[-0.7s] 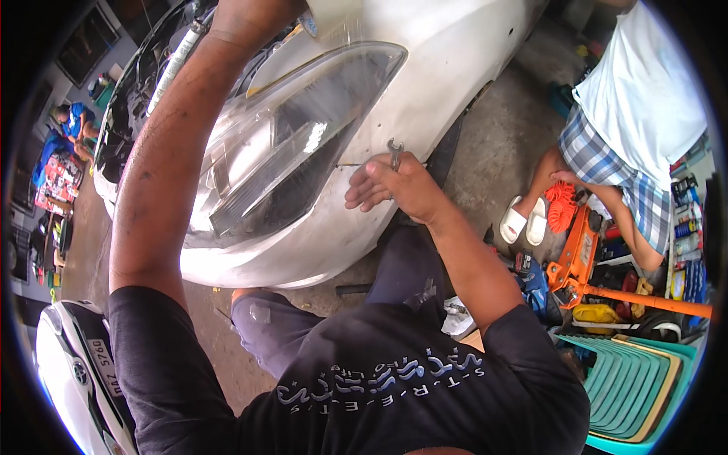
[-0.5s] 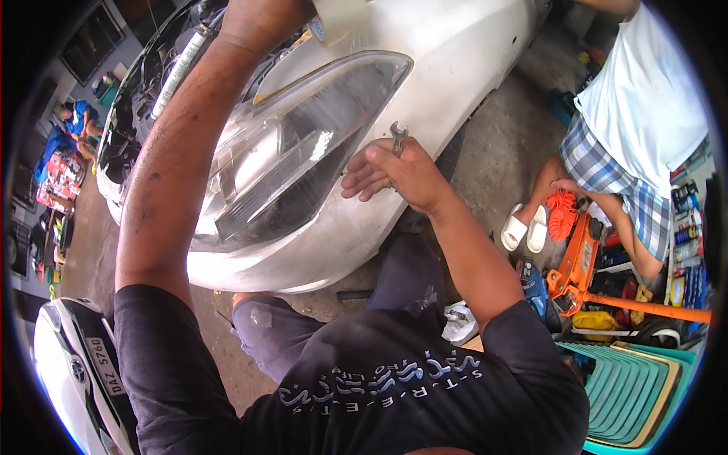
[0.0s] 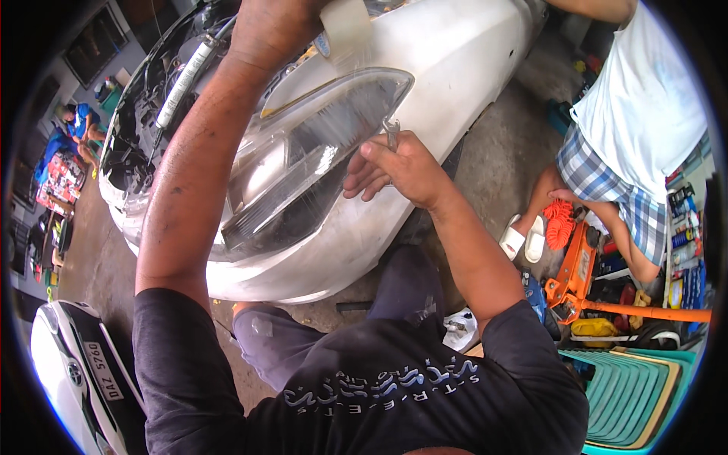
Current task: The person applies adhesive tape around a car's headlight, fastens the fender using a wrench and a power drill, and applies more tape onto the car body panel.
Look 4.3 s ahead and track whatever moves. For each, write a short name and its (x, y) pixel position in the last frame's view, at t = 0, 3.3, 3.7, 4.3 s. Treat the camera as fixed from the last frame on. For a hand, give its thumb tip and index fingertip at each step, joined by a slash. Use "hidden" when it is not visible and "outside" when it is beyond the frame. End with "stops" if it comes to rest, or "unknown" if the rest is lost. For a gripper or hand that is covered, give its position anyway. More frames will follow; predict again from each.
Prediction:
red and black cordless drill: hidden (459, 295) (508, 255) (392, 125)
right hand: (362, 141)/(357, 165) (474, 299)/(475, 290) (503, 286)/(505, 270) (444, 169)/(448, 144)

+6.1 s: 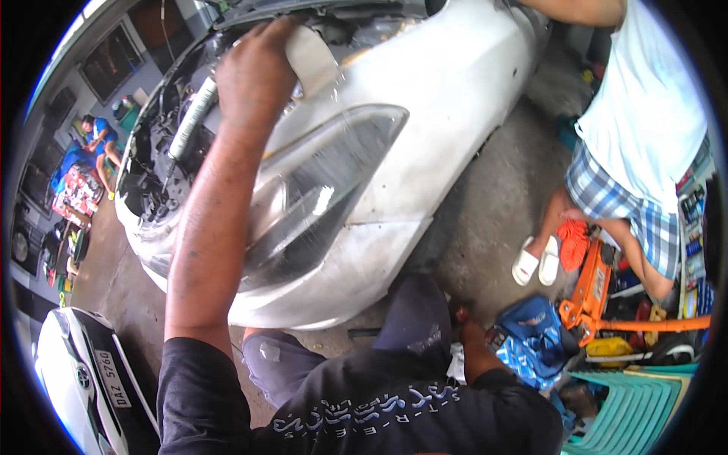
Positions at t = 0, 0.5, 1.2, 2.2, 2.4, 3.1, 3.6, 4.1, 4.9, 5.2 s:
roll of clear adhesive tape: (312, 59) (315, 55) (314, 59) (239, 29) (234, 26) (255, 19) (255, 27) (298, 25) (407, 82) (424, 101)
left hand: (280, 45)/(297, 15) (288, 38)/(301, 13) (281, 46)/(289, 24) (203, 35)/(197, 7) (204, 31)/(197, 4) (219, 23)/outside (219, 25)/outside (254, 15)/outside (359, 41)/outside (423, 40)/(432, 5)
right hand: (467, 321)/(470, 315) (465, 269)/(472, 264) (325, 89)/(330, 95) (372, 69)/(361, 61) (422, 169)/(409, 152) (320, 178)/(339, 95) (309, 205)/(328, 125) (462, 109)/(464, 86) (482, 156)/(466, 182) (504, 229)/(493, 247)

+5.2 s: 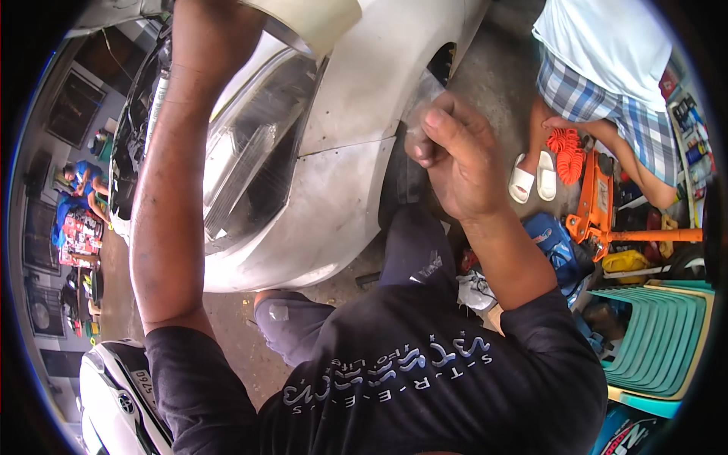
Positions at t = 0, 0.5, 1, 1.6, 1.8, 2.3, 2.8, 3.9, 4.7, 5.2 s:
roll of clear adhesive tape: (313, 23) (338, 30) (331, 65) (347, 69) (347, 65) (359, 63) (353, 61) (354, 41) (354, 33) (351, 32)
left hand: outside (320, 10)/outside (322, 36)/(363, 26) (339, 48)/(385, 35) (341, 43)/(381, 33) (365, 36)/(391, 31) (364, 34)/(387, 30) (362, 16)/(380, 13) (358, 6)/outside (358, 4)/outside
right hand: (431, 111)/(428, 133) (417, 186)/(416, 197) (378, 189)/(378, 199) (368, 198)/(366, 207) (360, 202)/(358, 212) (345, 205)/(343, 216) (346, 204)/(348, 211) (351, 138)/(332, 153) (354, 99)/(332, 108) (355, 78)/(335, 86)

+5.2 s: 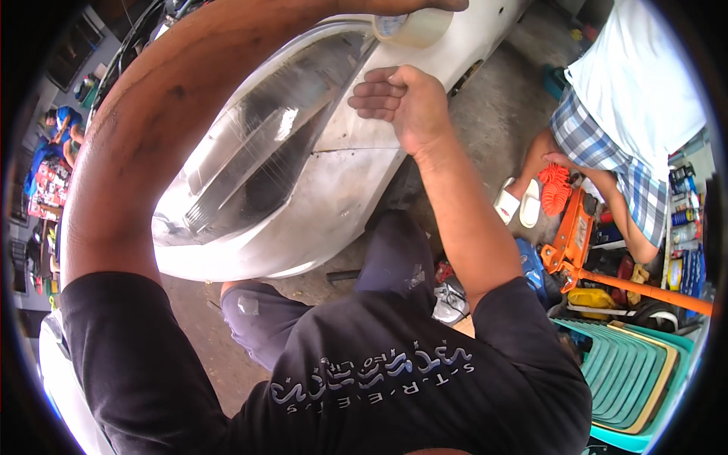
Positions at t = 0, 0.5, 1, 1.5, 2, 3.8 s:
roll of clear adhesive tape: (412, 27) (417, 8) outside outside outside hidden
left hand: (431, 0)/outside outside outside outside (208, 361)/(196, 358) (262, 128)/(187, 54)
right hand: (396, 77)/(369, 79) (392, 79)/(367, 80) (394, 49)/(377, 49) (438, 12)/(435, 3) outside (374, 7)/(380, 5)

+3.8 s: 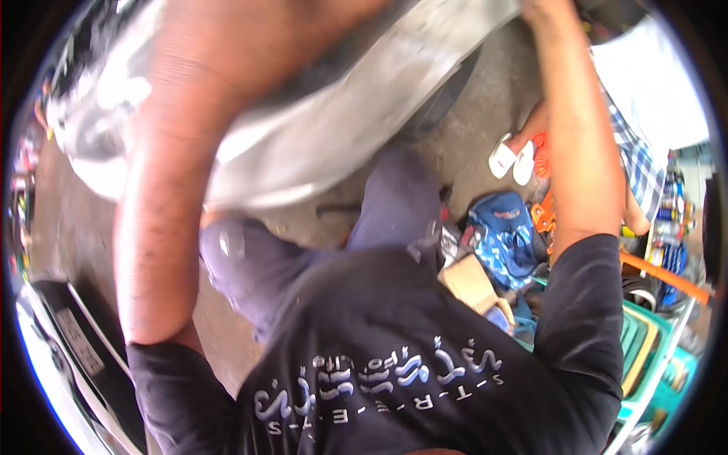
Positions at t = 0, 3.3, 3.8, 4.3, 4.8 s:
red and black cordless drill: (442, 218) (442, 218) (436, 222) (510, 196) (593, 73)
right hand: outside (546, 215)/(529, 211) (436, 203)/(450, 206) (510, 172)/(500, 158) (528, 4)/outside

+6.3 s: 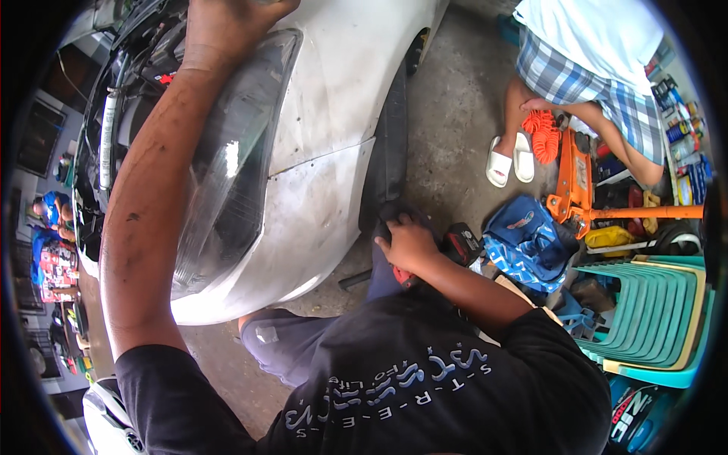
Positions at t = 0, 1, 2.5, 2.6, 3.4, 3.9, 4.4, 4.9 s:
roll of clear adhesive tape: hidden hidden outside outside outside (395, 137) (459, 165) (454, 168)
left hand: outside outside outside outside outside (411, 200)/(385, 96) (414, 174)/(419, 175) (409, 199)/(409, 188)
right hand: (379, 237)/(392, 221) (374, 137)/(356, 131) (383, 150)/(366, 142) (383, 151)/(365, 141) (386, 183)/(370, 142) (424, 121)/(392, 68) (476, 140)/(481, 116) (465, 151)/(470, 132)

